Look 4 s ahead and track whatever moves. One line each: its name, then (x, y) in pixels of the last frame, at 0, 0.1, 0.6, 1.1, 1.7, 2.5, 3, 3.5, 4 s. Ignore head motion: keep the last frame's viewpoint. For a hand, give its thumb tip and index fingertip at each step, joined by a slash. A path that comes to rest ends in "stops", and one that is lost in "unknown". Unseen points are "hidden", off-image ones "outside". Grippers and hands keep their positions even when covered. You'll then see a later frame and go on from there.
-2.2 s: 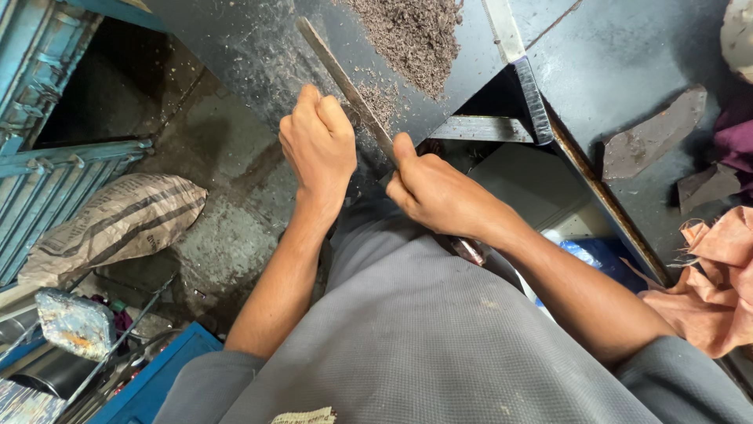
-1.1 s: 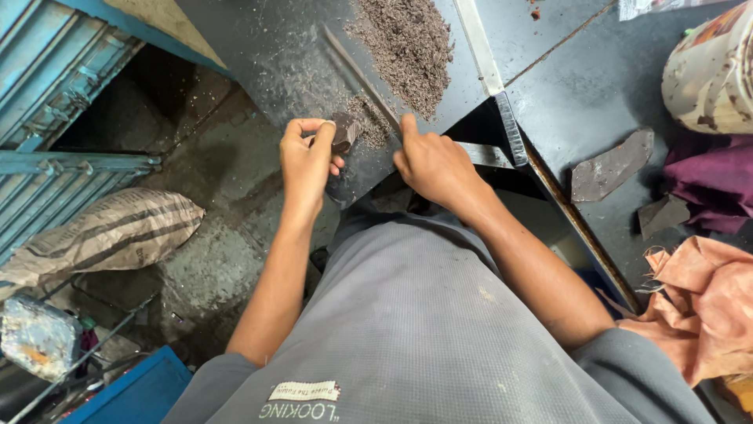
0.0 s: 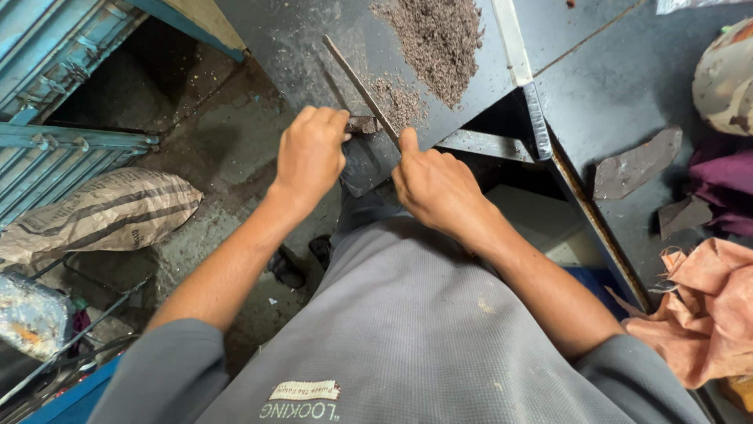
serrated knife with red handle: (385, 124) (384, 122) (381, 119) (391, 129) (371, 103) (428, 102) (426, 124) (416, 127) (424, 113)
small dark chocolate block: (355, 125) (357, 124) (360, 130) (359, 122) (363, 117) (327, 117) (266, 122) (304, 115) (321, 115)
left hand: (340, 133)/(345, 115) (342, 136)/(345, 114) (337, 144)/(348, 117) (336, 141)/(342, 124) (352, 131)/(347, 128) (337, 143)/(325, 108) (275, 147)/(260, 118) (304, 138)/(295, 110) (313, 140)/(305, 108)
right hand: (399, 169)/(414, 154) (398, 169)/(414, 155) (393, 169)/(406, 156) (401, 170)/(421, 160) (388, 141)/(399, 125) (451, 134)/(457, 127) (459, 140)/(475, 139) (444, 150)/(460, 152) (445, 133)/(466, 135)

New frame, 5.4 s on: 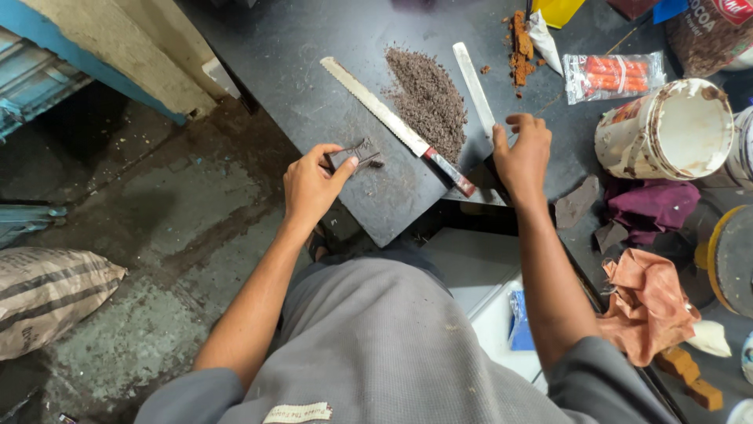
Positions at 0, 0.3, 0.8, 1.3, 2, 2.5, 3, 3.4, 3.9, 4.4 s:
serrated knife with red handle: (398, 127) (398, 127) (398, 127) (398, 127) (398, 127) (398, 127) (407, 134) (416, 144) (410, 142) (405, 161)
small dark chocolate block: (354, 157) (345, 157) (342, 154) (343, 157) (350, 158) (348, 154) (356, 158) (366, 165) (368, 166) (358, 172)
palette knife with black handle: (482, 108) (481, 106) (501, 103) (505, 110) (528, 111) (563, 79) (583, 80) stops
left hand: (355, 161)/(339, 151) (349, 160)/(331, 150) (344, 164)/(326, 152) (345, 164)/(326, 153) (352, 161)/(335, 152) (351, 158)/(333, 148) (360, 165)/(346, 150) (366, 175)/(355, 157) (365, 183)/(356, 154) (365, 183)/(340, 159)
right hand: (494, 127)/(509, 120) (487, 124)/(494, 118) (487, 132)/(497, 123) (494, 161)/(496, 135) (509, 126)/(515, 119) (533, 95)/(549, 78) (434, 180)/(435, 157) (427, 169)/(427, 158) (434, 163)/(432, 165) (419, 189)/(433, 180)

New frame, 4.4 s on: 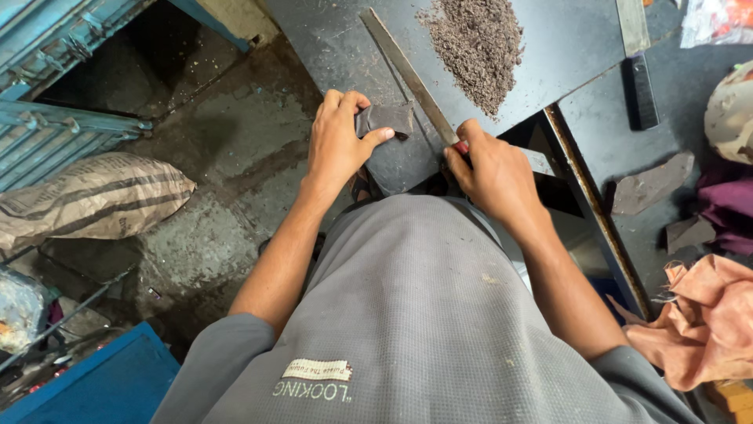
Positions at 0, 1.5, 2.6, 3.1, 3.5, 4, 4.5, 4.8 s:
serrated knife with red handle: (435, 115) (472, 121) (454, 117) (453, 120) (447, 114) (454, 130) (453, 124) (455, 132)
small dark chocolate block: (384, 121) (434, 130) (434, 151) (434, 147) hidden hidden hidden hidden
left hand: (390, 135)/(365, 103) (409, 144)/(421, 131) (414, 148)/(423, 128) (420, 149)/(419, 128) (417, 139)/(417, 127) stops
right hand: (447, 153)/(468, 143) (477, 176)/(488, 168) (456, 169)/(461, 160) (459, 172)/(463, 160) (450, 167)/(454, 155) (461, 175)/(463, 163) stops

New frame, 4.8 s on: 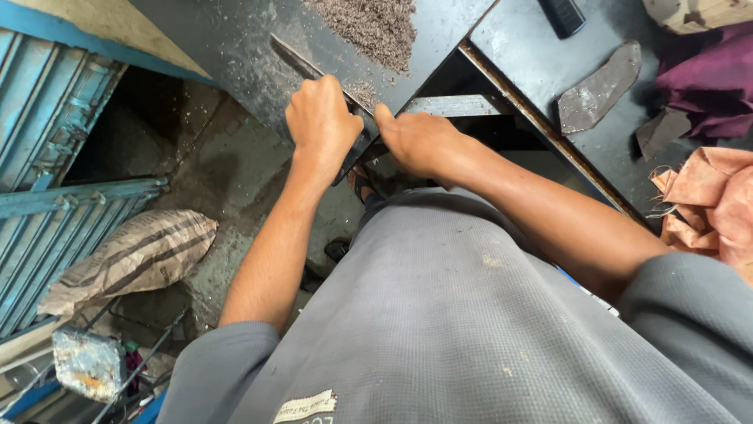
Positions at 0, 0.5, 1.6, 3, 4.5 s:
serrated knife with red handle: (356, 102) (369, 109) (342, 90) (362, 112) (410, 96)
small dark chocolate block: hidden (352, 106) hidden hidden (248, 142)
left hand: (348, 114)/(335, 106) (342, 119)/(336, 106) (350, 115)/(334, 102) (344, 110)/(330, 97) (238, 125)/(254, 139)
right hand: (396, 138)/(395, 124) (411, 144)/(409, 130) (382, 127)/(379, 115) (398, 158)/(397, 136) (468, 132)/(467, 113)

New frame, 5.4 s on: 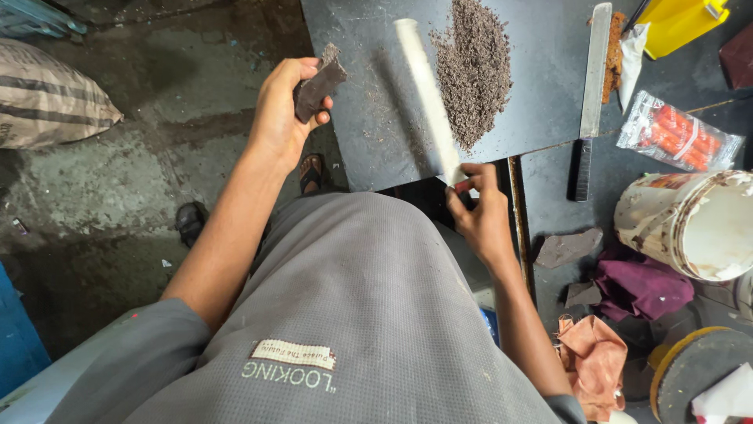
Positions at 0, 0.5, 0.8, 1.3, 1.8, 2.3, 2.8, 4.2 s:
serrated knife with red handle: (441, 139) (411, 162) (439, 135) (455, 119) (457, 131) (429, 139) (422, 131) (399, 132)
small dark chocolate block: (318, 86) (268, 79) (275, 85) (302, 86) (347, 89) (377, 106) (372, 100) hidden
left hand: (306, 69)/(319, 64) (249, 65)/(262, 57) (257, 69)/(268, 62) (291, 70)/(297, 68) (354, 98)/(342, 76) (377, 124)/(371, 71) (372, 125)/(372, 84) (379, 121)/(378, 121)
right hand: (445, 192)/(464, 170) (438, 203)/(442, 183) (462, 177)/(468, 159) (466, 165)/(476, 149) (460, 165)/(473, 156) (433, 185)/(452, 176) (420, 174)/(440, 173) (406, 178)/(410, 171)

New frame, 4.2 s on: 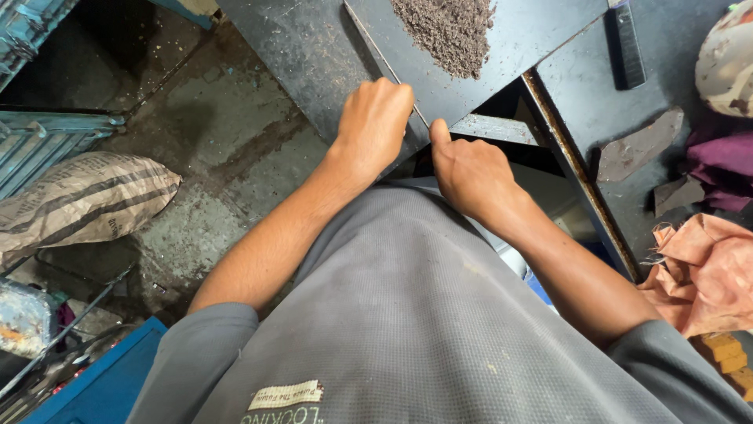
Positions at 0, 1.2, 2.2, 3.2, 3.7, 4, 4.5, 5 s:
serrated knife with red handle: (419, 113) (419, 104) (440, 114) (428, 115) (421, 112) (420, 115) (417, 115) (412, 109)
small dark chocolate block: hidden (411, 127) (402, 120) (404, 140) stops
left hand: (395, 113)/(393, 115) (406, 119)/(395, 109) (413, 140)/(387, 91) (407, 127)/(394, 107) (409, 126)/(396, 111) (407, 124)/(395, 114) (408, 129)/(391, 114) (407, 131)/(390, 113)
right hand: (446, 155)/(447, 146) (442, 148)/(446, 139) (451, 159)/(467, 143) (458, 163)/(459, 151) (448, 155)/(448, 144) (445, 158)/(448, 151) (449, 163)/(448, 147) (435, 151)/(439, 139)

